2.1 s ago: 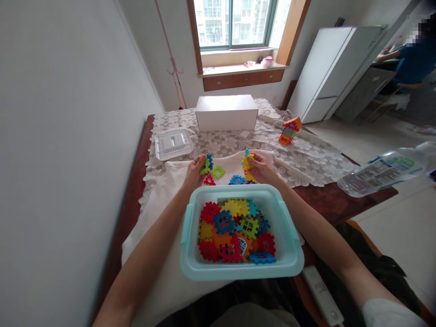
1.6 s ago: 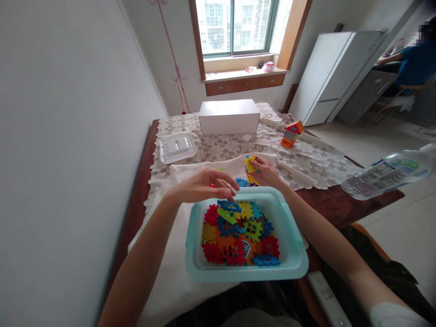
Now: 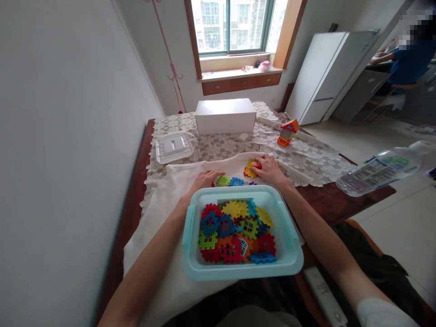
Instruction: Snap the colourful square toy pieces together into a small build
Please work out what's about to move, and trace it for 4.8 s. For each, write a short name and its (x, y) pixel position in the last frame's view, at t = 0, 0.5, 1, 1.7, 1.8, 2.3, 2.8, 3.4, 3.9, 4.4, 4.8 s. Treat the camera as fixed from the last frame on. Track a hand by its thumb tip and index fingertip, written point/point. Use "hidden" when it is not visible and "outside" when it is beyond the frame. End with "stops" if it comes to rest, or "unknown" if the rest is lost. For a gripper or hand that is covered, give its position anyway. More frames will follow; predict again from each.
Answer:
orange window and lime toy squares: (255, 165) (251, 167) (251, 164) (248, 161) (246, 162) (251, 202) (256, 215) stops
joined green and blue window squares: (222, 182) (223, 182) (222, 183) (218, 177) (217, 176) (213, 169) (236, 220) stops
solid yellow toy square: (249, 172) (249, 172) (249, 172) (249, 172) (249, 172) (249, 172) (246, 174) (260, 161) (268, 240) stops
left hand: (223, 188)/(225, 177) (222, 190)/(225, 178) (220, 189)/(224, 181) (226, 191)/(228, 188) (226, 190)/(227, 189) (220, 171)/(213, 168) (225, 175)/(226, 176) (225, 186)/(224, 177) (227, 191)/(232, 183) (225, 187)/(230, 177) (226, 185)/(225, 182)
right hand: (251, 167)/(253, 161) (246, 170)/(250, 163) (248, 168)/(247, 161) (245, 162)/(248, 158) (243, 163)/(247, 159) (259, 180)/(246, 180) (241, 180)/(245, 178) (257, 160)/(259, 155) (253, 178)/(255, 170) (252, 179)/(255, 176) (253, 189)/(252, 178)

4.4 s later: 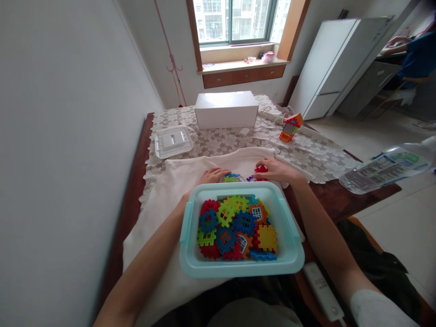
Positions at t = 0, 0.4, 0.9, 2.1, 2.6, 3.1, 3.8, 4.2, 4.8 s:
red window toy square: (261, 170) (258, 174) (243, 164) (238, 173) (237, 176) (237, 172) (239, 167) (241, 162) hidden
bunch of green, red and blue toy squares: hidden hidden hidden hidden hidden hidden (234, 175) (235, 172) (239, 167)
lime and red toy pieces: hidden (220, 178) (217, 170) (219, 173) (222, 176) (217, 173) (214, 174) (217, 170) (219, 169)
blue toy square: (232, 177) (228, 178) (225, 170) (222, 168) hidden hidden hidden (227, 175) (230, 177)
left hand: (225, 183)/(230, 173) (226, 180)/(225, 178) (222, 174)/(219, 162) (224, 181)/(223, 165) (222, 187)/(227, 170) (221, 179)/(223, 166) (213, 186)/(210, 176) (220, 175)/(217, 169) (221, 175)/(221, 172)
right hand: (253, 175)/(256, 173) (254, 186)/(253, 174) (240, 173)/(236, 157) (233, 182)/(226, 170) (235, 188)/(225, 169) (236, 187)/(229, 168) (234, 190)/(229, 184) (235, 178)/(228, 176) (239, 164)/(240, 162)

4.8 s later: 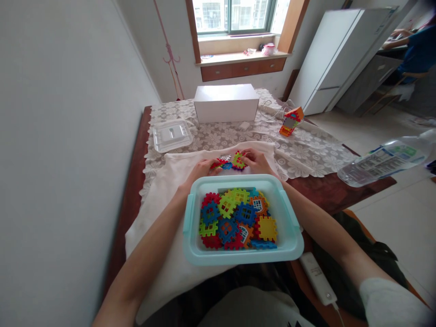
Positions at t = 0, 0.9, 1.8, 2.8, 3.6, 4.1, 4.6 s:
bunch of green, red and blue toy squares: (238, 161) (242, 158) (247, 233) stops
lime and red toy pieces: (218, 163) (213, 158) (213, 155) (248, 228) stops
blue toy square: (227, 166) (227, 166) (227, 166) (227, 166) (226, 170) (225, 170) (219, 174)
left hand: (221, 169)/(220, 166) (214, 161)/(213, 159) (215, 154)/(214, 157) (230, 176)/(230, 166) (226, 180)/(230, 169) (225, 180)/(228, 173) (222, 177)/(225, 167)
right hand: (239, 157)/(240, 156) (240, 156)/(242, 154) (238, 159)/(238, 154) (244, 153)/(243, 153) (238, 165)/(238, 156) (233, 174)/(231, 168) (236, 164)/(236, 157)

